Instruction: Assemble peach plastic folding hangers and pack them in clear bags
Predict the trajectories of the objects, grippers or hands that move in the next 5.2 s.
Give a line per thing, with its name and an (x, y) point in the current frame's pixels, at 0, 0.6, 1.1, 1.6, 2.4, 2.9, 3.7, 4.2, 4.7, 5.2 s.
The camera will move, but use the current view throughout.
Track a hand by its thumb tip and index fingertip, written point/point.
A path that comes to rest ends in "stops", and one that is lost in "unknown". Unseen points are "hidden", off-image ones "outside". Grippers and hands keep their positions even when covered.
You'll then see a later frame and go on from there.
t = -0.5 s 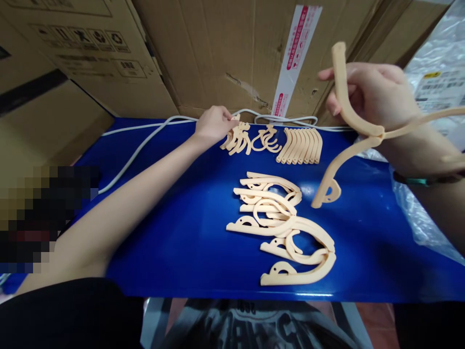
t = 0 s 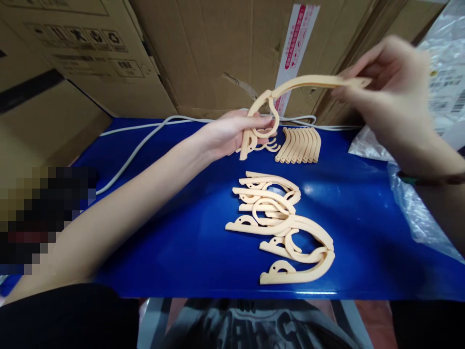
peach folding hanger: (280, 100) (286, 118) (260, 133) (264, 134) (300, 115) (331, 117) (290, 117) (302, 122) (295, 140) hidden
left hand: (271, 117)/(278, 120) (268, 153)/(284, 133) (288, 110)/(269, 127) (287, 97)/(268, 126) (279, 107)/(277, 116) (269, 124)/(264, 126) (280, 120)/(284, 129) (235, 123)/(234, 123) (280, 163)/(289, 153) (274, 151)/(283, 142)
right hand: (334, 96)/(346, 82) (297, 122)/(295, 138) (293, 123)/(293, 123) (284, 105)/(281, 117) (300, 106)/(298, 118) (316, 102)/(312, 109) (304, 122)/(302, 123) (302, 120)/(302, 123) (300, 150)/(293, 146) (283, 167)/(284, 163)

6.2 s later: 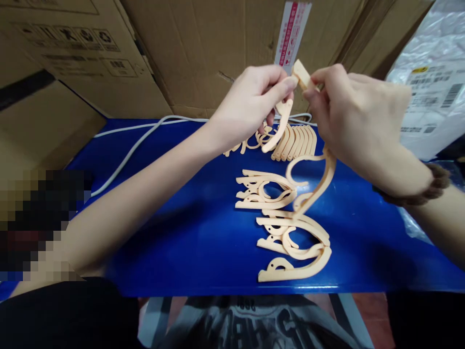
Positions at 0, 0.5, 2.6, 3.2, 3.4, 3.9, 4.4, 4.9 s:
peach folding hanger: (314, 145) (363, 136) (274, 130) (273, 123) (272, 131) (296, 108) (312, 121) (344, 153)
peach hanger end piece: (280, 126) (225, 132) hidden hidden hidden hidden hidden hidden
peach hanger hook: hidden hidden hidden hidden hidden hidden (277, 135) (265, 123)
left hand: (294, 80)/(288, 105) (236, 121)/(229, 117) (295, 78)/(293, 116) (298, 81)/(278, 121) (299, 82)/(279, 127) (283, 99)/(271, 124) (287, 105)/(281, 127) (265, 115)/(267, 128)
right hand: (309, 85)/(312, 86) (325, 85)/(309, 94) (295, 93)/(284, 127) (274, 125)/(285, 111) (276, 118)/(284, 124) (297, 108)/(302, 128) (313, 118)/(308, 123) (313, 102)/(305, 114)

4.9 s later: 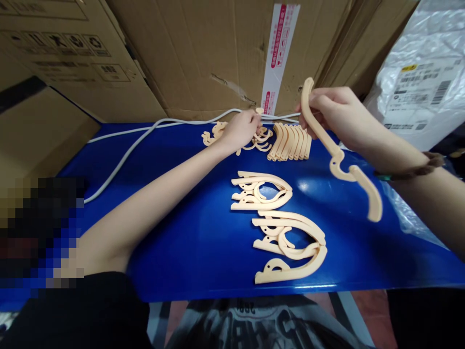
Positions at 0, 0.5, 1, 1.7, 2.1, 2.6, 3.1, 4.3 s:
peach folding hanger: (336, 151) (302, 105) (270, 117) (315, 112) (298, 140) (296, 140) hidden hidden
peach folding hanger: (294, 251) (294, 251) (294, 251) (294, 251) (294, 251) (294, 251) (294, 251) (314, 182)
peach hanger end piece: hidden hidden (250, 143) (230, 117) hidden hidden hidden hidden
left hand: (259, 115)/(261, 128) (267, 101)/(267, 134) (269, 103)/(269, 124) (237, 107)/(233, 119) (243, 126)/(242, 116) (275, 161)/(283, 144) (275, 169)/(280, 156) (297, 148)/(290, 162)
right hand: (304, 102)/(297, 114) (336, 76)/(346, 65) (291, 115)/(292, 122) (306, 108)/(309, 113) (298, 143)/(297, 146) (299, 148)/(294, 148) (287, 206)/(300, 198) (302, 147)/(305, 152)

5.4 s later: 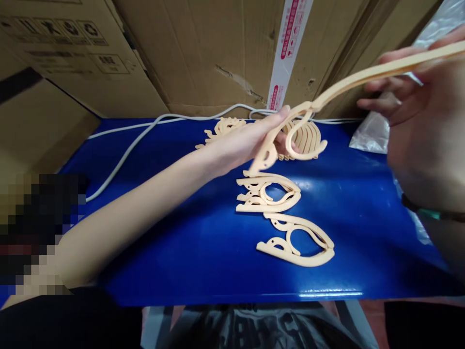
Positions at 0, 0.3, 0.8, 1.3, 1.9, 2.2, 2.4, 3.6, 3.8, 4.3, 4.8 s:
peach folding hanger: (309, 111) (290, 119) (282, 125) (280, 128) (260, 143) (283, 121) (292, 116) (369, 130) (371, 127) (354, 127) (353, 129)
curved peach hanger arm: hidden hidden (314, 104) (310, 135) hidden hidden hidden hidden hidden hidden hidden
peach hanger hook: hidden hidden hidden hidden hidden hidden hidden (277, 99) (274, 96) (270, 133) (264, 134)
left hand: (280, 110)/(285, 137) (290, 119)/(297, 123) (287, 134)/(293, 122) (276, 105)/(293, 134) (235, 68)/(250, 113) (257, 62)/(268, 114) (281, 111)/(281, 124) (287, 95)/(281, 112) (286, 89)/(280, 109) (270, 126)/(266, 132) (261, 127)/(265, 123)
right hand: (411, 64)/(431, 59) (332, 101)/(329, 105) (321, 109)/(316, 113) (306, 131)/(309, 123) (246, 157)/(268, 157) (272, 110)/(279, 122) (286, 98)/(290, 103) (354, 45)/(322, 67) (358, 46)/(327, 65) (349, 62)/(329, 69) (348, 62)/(327, 70)

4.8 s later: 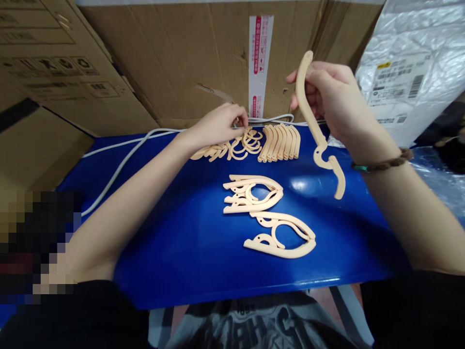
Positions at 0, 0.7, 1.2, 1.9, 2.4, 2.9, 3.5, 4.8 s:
peach folding hanger: (315, 129) (311, 129) (308, 132) (305, 135) (305, 135) (305, 135) (305, 136) (297, 104)
left hand: (243, 133)/(247, 129) (201, 148)/(197, 136) unknown
right hand: (303, 74)/(287, 82) (296, 78)/(282, 85) (292, 82)/(278, 92) (287, 88)/(275, 98) (289, 86)/(274, 96) (288, 90)/(273, 98) (288, 87)/(276, 93) (289, 103)/(294, 109)

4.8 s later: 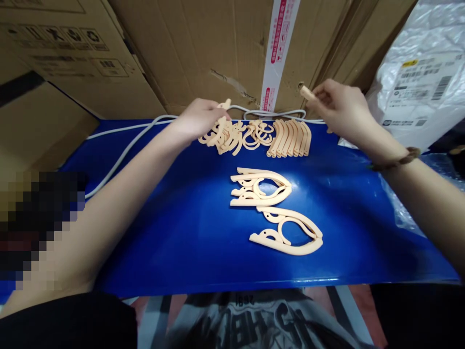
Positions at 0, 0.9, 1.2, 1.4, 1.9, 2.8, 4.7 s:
peach folding hanger: (314, 100) (305, 139) hidden hidden hidden hidden hidden
peach folding hanger: (288, 231) (288, 231) (288, 231) (288, 231) (302, 246) (309, 188) (270, 90)
left hand: (222, 114)/(226, 125) (221, 134)/(194, 132) (230, 143)/(206, 130) (219, 140)/(209, 131) (266, 161)/(260, 152) (281, 164)/(280, 161) (258, 97)/(270, 105)
right hand: (306, 97)/(310, 104) (308, 140)/(300, 139) (279, 169)/(281, 169) (278, 215)/(289, 208) (293, 215)/(288, 219) (304, 163)/(308, 169) unknown

